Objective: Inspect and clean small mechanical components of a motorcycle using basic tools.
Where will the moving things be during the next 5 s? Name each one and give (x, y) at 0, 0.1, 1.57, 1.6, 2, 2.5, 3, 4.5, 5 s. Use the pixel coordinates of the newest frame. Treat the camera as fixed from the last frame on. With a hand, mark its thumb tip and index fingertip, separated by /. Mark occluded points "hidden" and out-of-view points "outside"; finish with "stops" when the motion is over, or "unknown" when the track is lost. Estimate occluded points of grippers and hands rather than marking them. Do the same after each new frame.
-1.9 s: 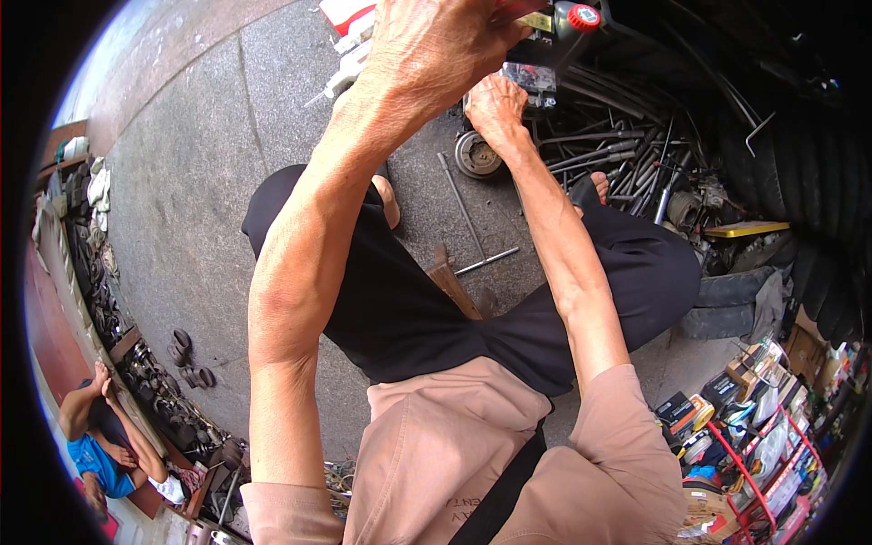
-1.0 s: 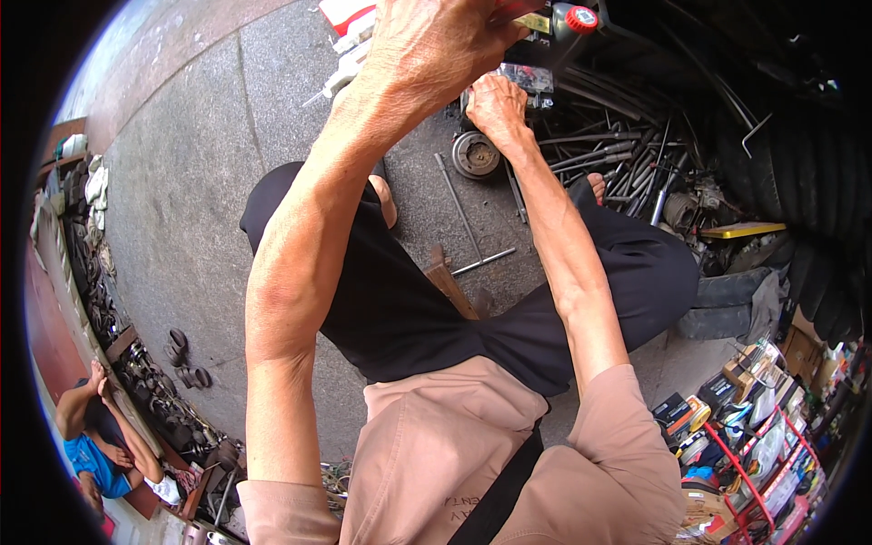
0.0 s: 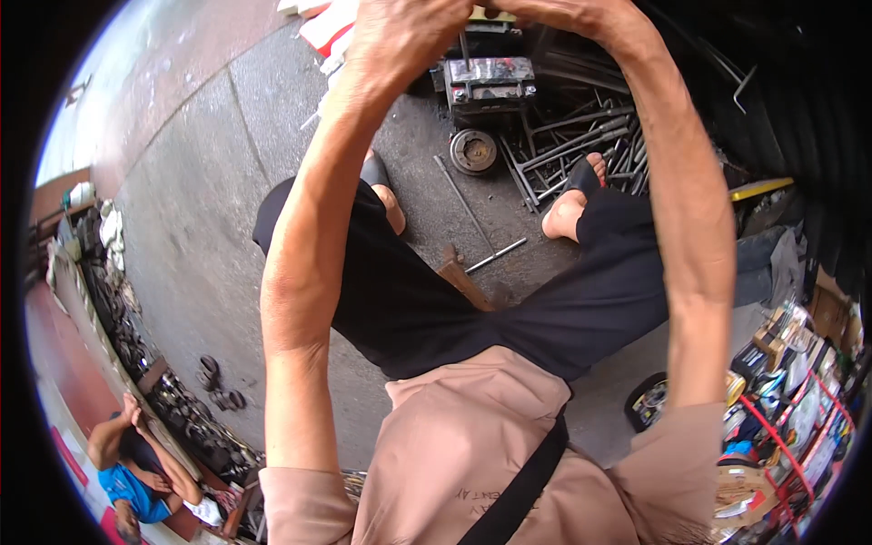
red and clear handled screwdriver: (463, 44) (474, 40) (566, 26) (565, 26) (571, 28) (556, 32) (546, 33) (549, 36) (573, 33)
left hand: outside outside (453, 91)/(451, 93) (453, 90)/(451, 92) (451, 91)/(452, 94) (451, 98)/(453, 99) (450, 98)/(453, 98) (458, 89)/(453, 94) (456, 89)/(450, 94)
right hand: outside (485, 4)/outside (553, 32)/(570, 11) (552, 32)/(569, 11) (557, 36)/(572, 13) (547, 42)/(562, 21) (535, 41)/(555, 20) (538, 43)/(553, 12) (563, 30)/(587, 12)

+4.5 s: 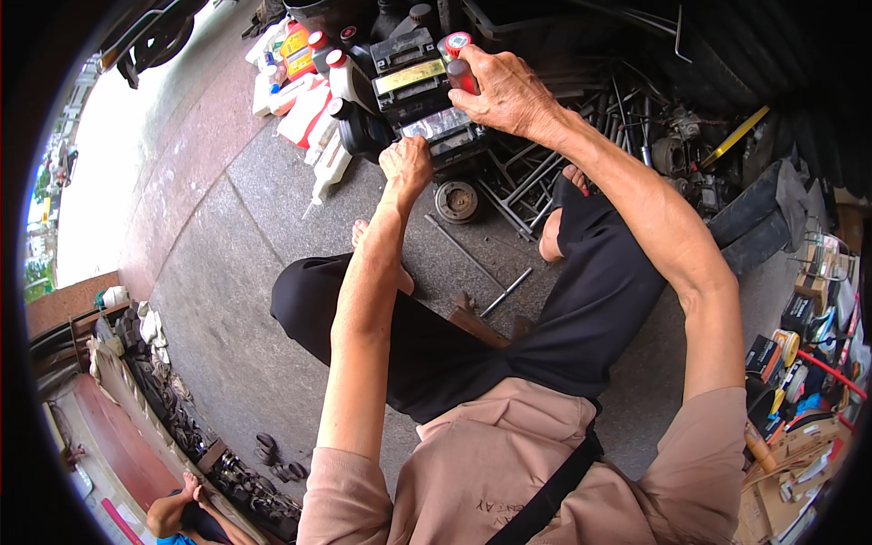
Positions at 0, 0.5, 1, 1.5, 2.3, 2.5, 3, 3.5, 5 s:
red and clear handled screwdriver: (463, 79) (484, 66) (488, 69) (480, 110) (480, 116) (474, 78) (478, 81) (475, 80) hidden
left hand: (420, 150)/(418, 155) (419, 151)/(416, 157) (421, 152)/(415, 152) (419, 155)/(414, 156) (419, 153)/(414, 148) (418, 153)/(414, 148) (419, 153)/(413, 148) (416, 154)/(412, 154) (481, 133)/(479, 129)
right hand: (456, 90)/(458, 55) (473, 67)/(488, 40) (477, 64)/(501, 51) (460, 79)/(480, 54) (471, 77)/(487, 60) (471, 73)/(477, 52) (468, 77)/(483, 59) (469, 82)/(480, 60) (480, 76)/(502, 60)

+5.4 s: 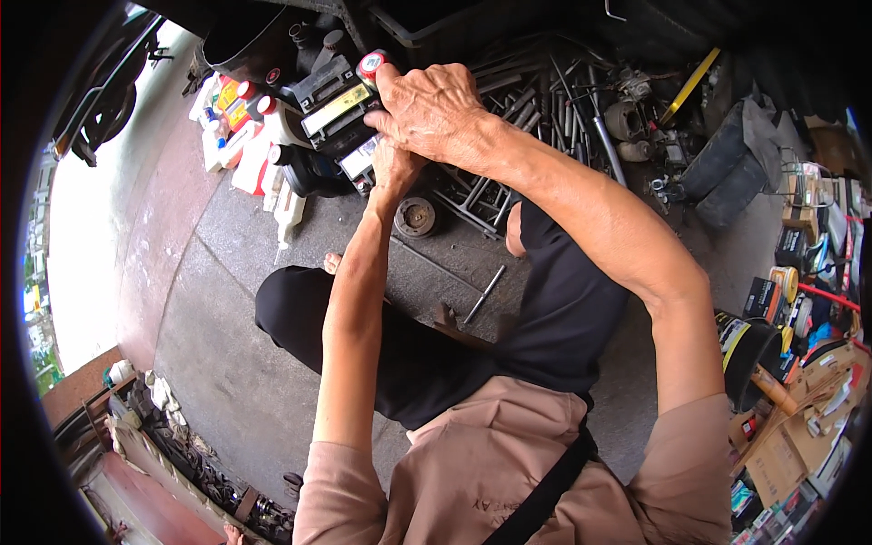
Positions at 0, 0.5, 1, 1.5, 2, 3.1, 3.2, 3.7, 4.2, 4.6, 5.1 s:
left hand: (427, 141)/(414, 127) (421, 140)/(421, 139) (418, 146)/(410, 140) (433, 145)/(419, 131) (426, 143)/(417, 144) (427, 145)/(416, 142) (426, 145)/(415, 142) (428, 146)/(415, 144) (422, 139)/(409, 138) (419, 149)/(423, 155) (356, 182)/(353, 190)
right hand: (385, 112)/(397, 86) (435, 78)/(441, 64) (464, 128)/(464, 126) (460, 156)/(450, 144) (471, 151)/(455, 142) (483, 157)/(464, 142) (483, 157)/(464, 142) (485, 157)/(466, 144) (486, 159)/(466, 143) (491, 153)/(475, 141) (487, 150)/(477, 145)

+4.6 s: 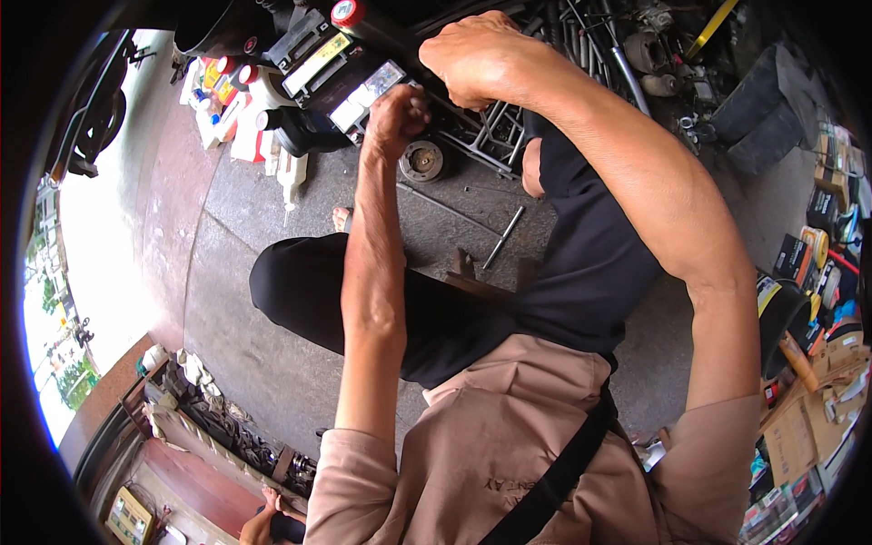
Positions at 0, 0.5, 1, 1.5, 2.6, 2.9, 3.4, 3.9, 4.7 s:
left hand: (414, 90)/(420, 96) (352, 134)/(351, 142) (361, 133)/(355, 141) (358, 130)/(347, 141) stops
right hand: (489, 86)/(470, 75) (483, 83)/(472, 80) (481, 88)/(462, 83) (467, 86)/(454, 80) (475, 89)/(459, 83) (477, 95)/(459, 86) (477, 95)/(461, 87) (456, 99)/(449, 92) (461, 102)/(454, 95)

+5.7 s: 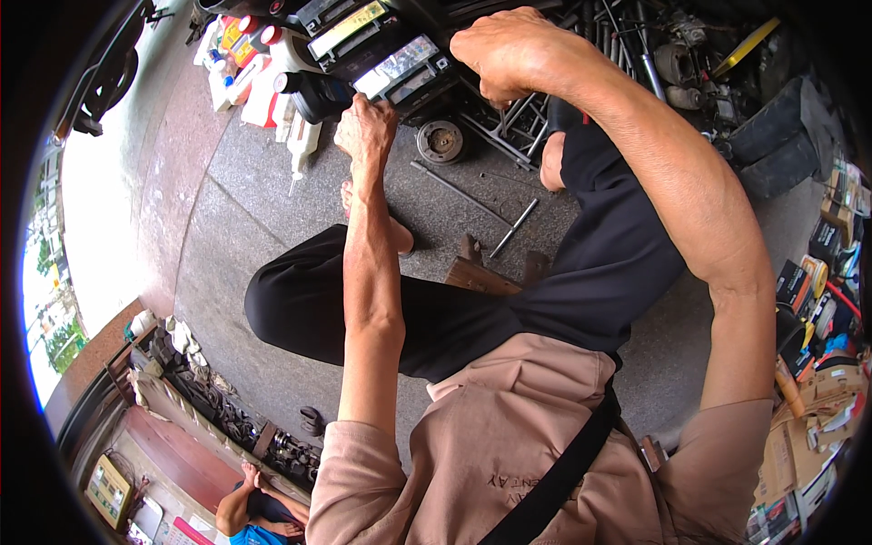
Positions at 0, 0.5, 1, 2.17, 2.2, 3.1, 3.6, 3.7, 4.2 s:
red and clear handled screwdriver: hidden hidden hidden hidden hidden (319, 64) (261, 136) (271, 140) (319, 129)
small metal terminal bolts and nuts: hidden hidden hidden (414, 88) (415, 88) (324, 113) hidden hidden hidden
left hand: (380, 99)/(367, 108) (381, 99)/(369, 110) (379, 98)/(369, 110) (370, 82)/(409, 57) (369, 81)/(411, 58) (287, 75)/(338, 76) (214, 102)/(250, 73) (207, 105)/(227, 100) (264, 81)/(281, 98)
right hand: (497, 82)/(490, 74) (496, 81)/(490, 74) (499, 83)/(492, 75) (507, 81)/(494, 64) (506, 81)/(495, 64) (314, 38)/(347, 19) (292, 154)/(231, 123) (284, 132)/(223, 119) (320, 102)/(306, 85)

